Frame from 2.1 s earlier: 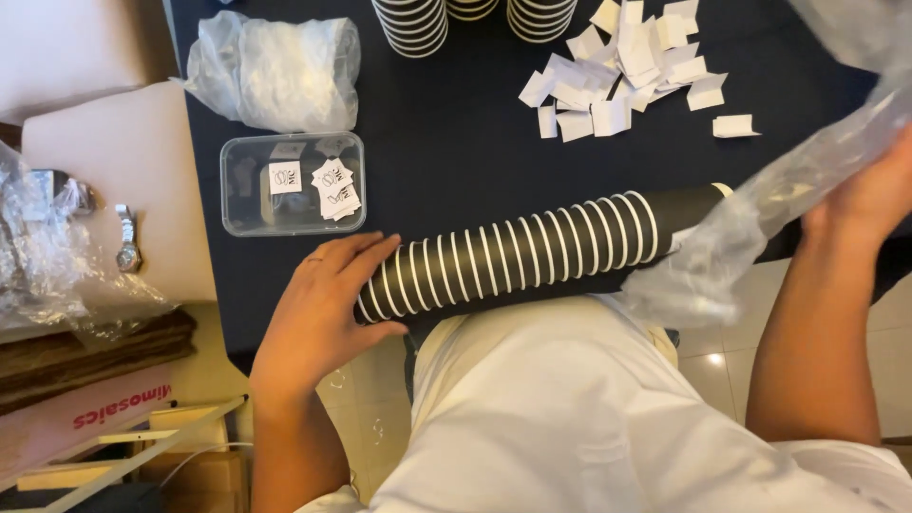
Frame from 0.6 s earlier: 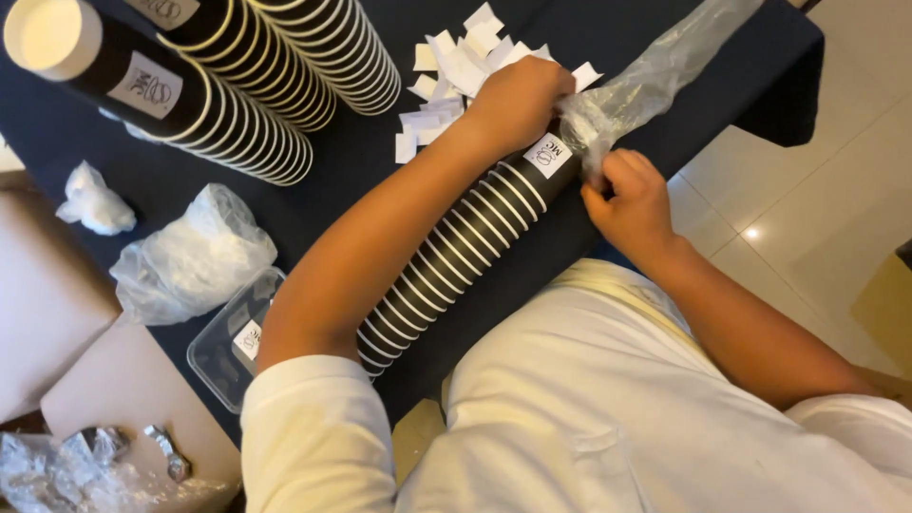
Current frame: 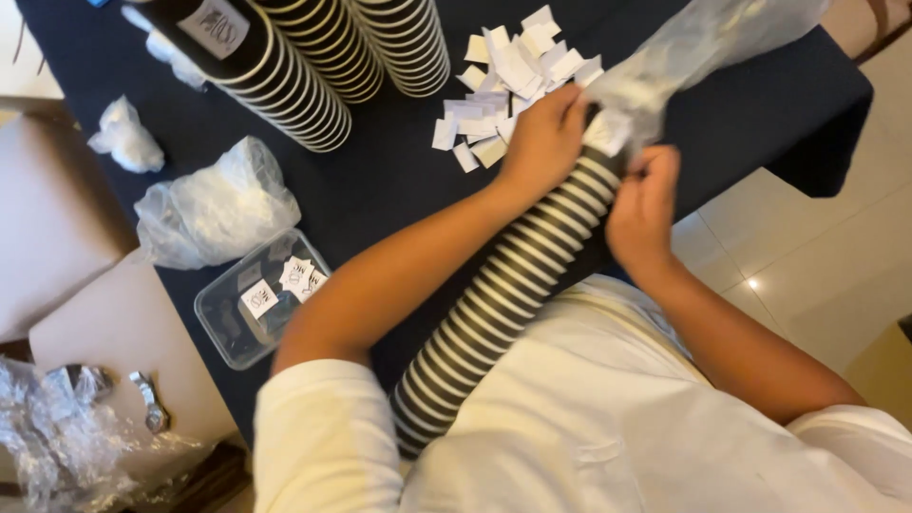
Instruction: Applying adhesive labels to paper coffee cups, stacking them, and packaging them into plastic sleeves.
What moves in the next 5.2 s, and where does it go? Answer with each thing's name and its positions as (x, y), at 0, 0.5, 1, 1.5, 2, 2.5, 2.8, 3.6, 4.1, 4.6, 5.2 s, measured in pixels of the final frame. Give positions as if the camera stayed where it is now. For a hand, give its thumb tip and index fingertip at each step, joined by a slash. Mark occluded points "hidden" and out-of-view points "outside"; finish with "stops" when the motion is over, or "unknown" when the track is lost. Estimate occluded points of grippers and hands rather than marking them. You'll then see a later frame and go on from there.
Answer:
long stack of black paper cups: (506, 285) (577, 190) (569, 186) (569, 128) (553, 125) (523, 182) (513, 187) (394, 136) (426, 215) (593, 317) (600, 295)
clear plastic sleeve: (691, 43) (658, 20) outside outside (549, 42) (516, 171) (503, 182) (371, 167) (359, 261) (542, 316) (537, 300)
right hand: (638, 180)/(637, 173) (710, 31)/(718, 3) (660, 24)/(654, 27) (628, 85)/(623, 92) (609, 220)/(590, 223) (629, 343)/(640, 359) (644, 300)/(641, 293) (550, 200)/(599, 43) (654, 248)/(584, 102) (504, 309)/(473, 244) (415, 289)/(449, 304)

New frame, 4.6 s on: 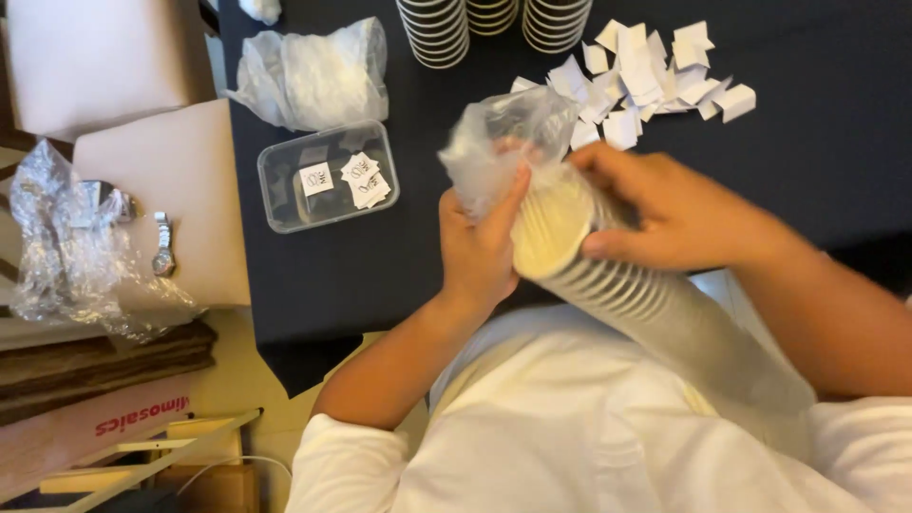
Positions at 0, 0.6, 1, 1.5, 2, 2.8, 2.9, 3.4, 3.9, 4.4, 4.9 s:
long stack of black paper cups: (648, 306) (661, 289) (648, 287) (648, 284) (635, 281) (631, 278) (629, 281) (631, 239) (635, 226) (658, 328) (649, 335)
clear plastic sleeve: (613, 278) (611, 263) (598, 270) (605, 267) (599, 263) (602, 259) (600, 262) (617, 234) (622, 221) (578, 345) (556, 348)
left hand: (527, 174)/(528, 150) (566, 260)/(557, 217) (567, 205)/(582, 209) (514, 175)/(500, 174) (532, 235)/(560, 211) (494, 222)/(505, 208) (496, 231)/(498, 223) (506, 233)/(509, 244) (488, 243)/(545, 239) (523, 300)/(574, 302) (534, 314)/(532, 318)
right hand: (580, 256)/(567, 191) (506, 201)/(529, 231) (480, 198)/(454, 168) (513, 253)/(510, 259) (499, 162)/(503, 182) (540, 177)/(541, 185) (543, 209)/(539, 199) (506, 293)/(507, 287) (517, 277)/(515, 280) (545, 303)/(550, 277) (549, 298)/(528, 306)

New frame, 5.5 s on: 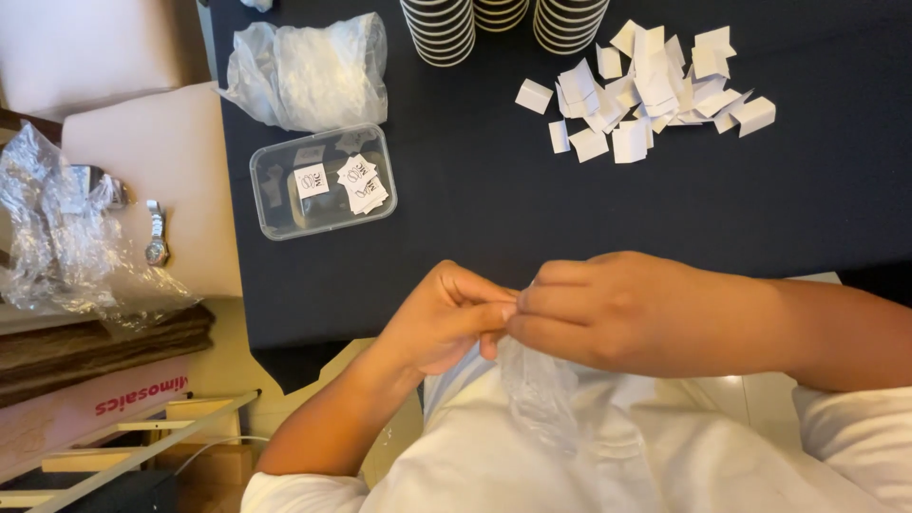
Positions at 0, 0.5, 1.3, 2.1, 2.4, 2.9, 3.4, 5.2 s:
long stack of black paper cups: (656, 385) (662, 291) (759, 364) outside outside outside (817, 98) (817, 98)
clear plastic sleeve: (549, 385) (641, 290) (729, 360) outside outside outside (822, 88) (822, 88)
left hand: (515, 311)/(527, 311) (531, 345)/(492, 327) (556, 280)/(481, 298) (860, 206)/outside (828, 242)/(851, 91) (611, 184)/(602, 100) (572, 118)/(552, 67) unknown
right hand: (542, 328)/(533, 329) (539, 387)/(561, 388) (651, 413)/(624, 270) (835, 263)/outside (897, 110)/outside (857, 89)/outside (713, 80)/outside (496, 82)/(502, 61)

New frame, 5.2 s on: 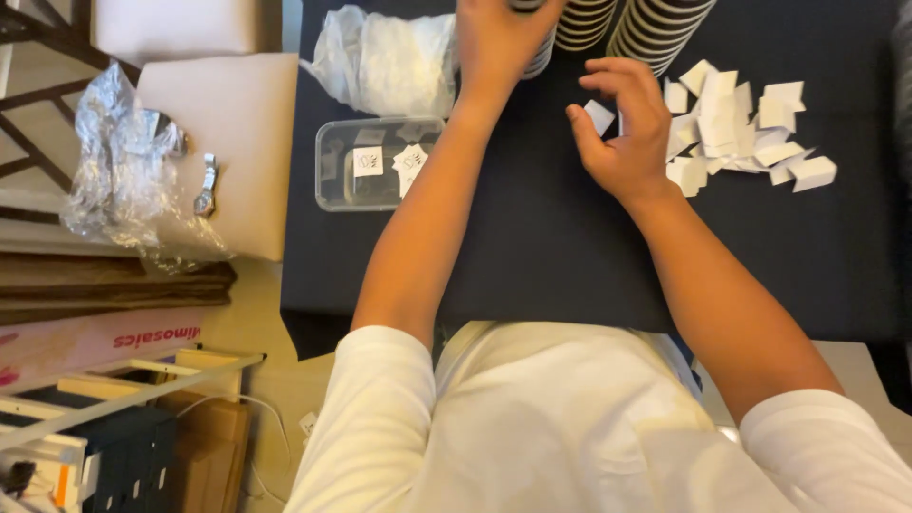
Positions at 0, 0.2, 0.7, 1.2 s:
stack of black paper cups: hidden (551, 55) (587, 150) (575, 187)
right hand: (575, 103)/(585, 84) (595, 113)/(641, 46) (578, 131)/(570, 83) (599, 122)/(570, 86)

